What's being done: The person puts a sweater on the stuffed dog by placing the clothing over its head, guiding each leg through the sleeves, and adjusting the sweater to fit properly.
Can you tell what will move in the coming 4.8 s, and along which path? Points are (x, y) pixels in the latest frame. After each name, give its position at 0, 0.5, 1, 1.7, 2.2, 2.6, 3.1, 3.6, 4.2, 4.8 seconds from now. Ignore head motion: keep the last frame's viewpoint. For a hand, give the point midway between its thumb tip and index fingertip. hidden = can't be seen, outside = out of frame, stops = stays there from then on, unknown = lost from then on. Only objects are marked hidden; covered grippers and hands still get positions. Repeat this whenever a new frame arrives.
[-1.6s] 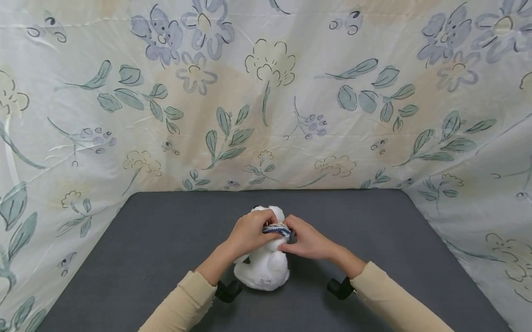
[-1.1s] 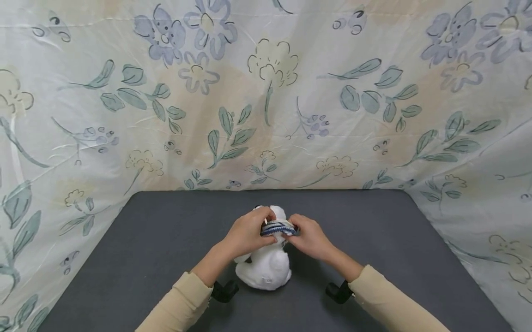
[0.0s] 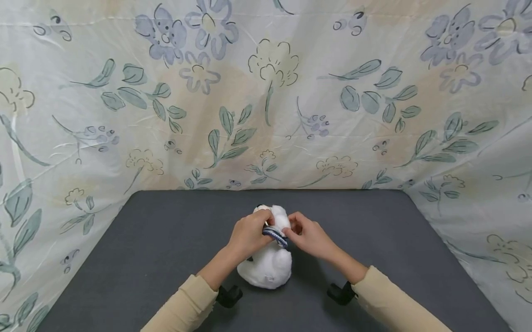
left hand: (274, 232) (274, 234) (274, 230) (285, 233) (282, 234) (289, 231) (288, 231) (285, 235) (271, 239) (262, 240)

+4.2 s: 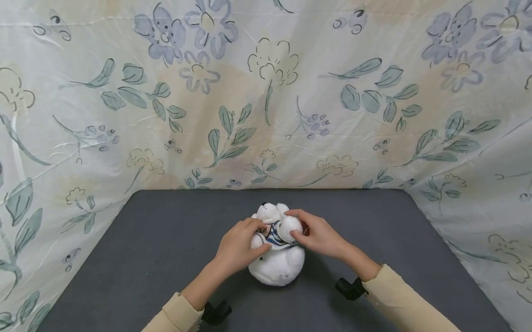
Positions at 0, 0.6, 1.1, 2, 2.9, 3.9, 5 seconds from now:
blue and white striped sweater: (274, 235) (276, 230) (282, 234) (286, 223) (273, 225) (272, 225) (278, 233)
left hand: (270, 239) (261, 240) (269, 227) (284, 234) (263, 231) (269, 233) (279, 237)
right hand: (290, 224) (293, 230) (299, 238) (294, 233) (292, 241) (281, 237) (284, 238)

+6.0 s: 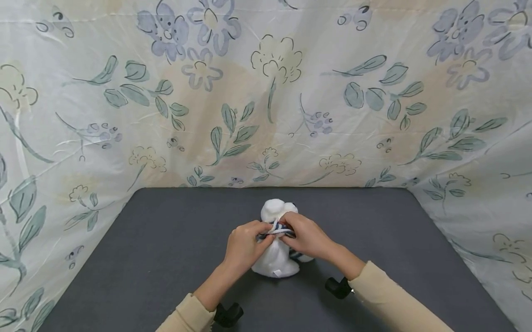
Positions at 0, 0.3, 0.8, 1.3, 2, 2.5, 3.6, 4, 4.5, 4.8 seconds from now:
right hand: (282, 235) (285, 234) (284, 233) (283, 232) (284, 232) (284, 233) (274, 232) stops

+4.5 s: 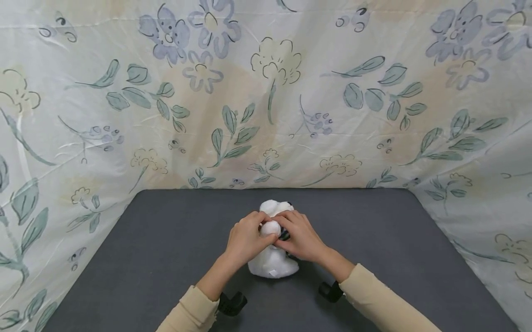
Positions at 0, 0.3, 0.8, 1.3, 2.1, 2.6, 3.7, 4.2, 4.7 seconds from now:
white stuffed dog: (274, 244) (274, 244) (273, 243) (273, 243) (270, 239) (269, 232) (284, 227) (278, 229) (274, 231)
blue and white striped sweater: (284, 234) (284, 234) (283, 234) (285, 235) (276, 229) (272, 221) (280, 228) (280, 236) (278, 239)
left hand: (276, 231) (275, 230) (271, 228) (276, 232) (259, 228) (256, 224) (259, 212) (262, 204) (254, 211)
right hand: (272, 233) (274, 234) (274, 232) (276, 233) (295, 242) (292, 241) (291, 226) (283, 228) (282, 232)

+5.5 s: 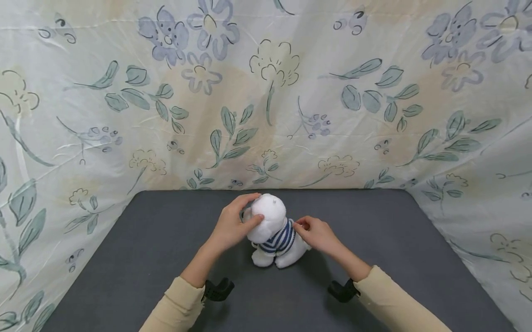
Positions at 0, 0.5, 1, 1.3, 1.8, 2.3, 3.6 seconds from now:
blue and white striped sweater: (279, 239) (279, 239) (283, 239) (281, 239) (281, 238) (281, 238) (265, 243)
right hand: (297, 225) (297, 230) (308, 238) (304, 231) (301, 226) (298, 226) (292, 218)

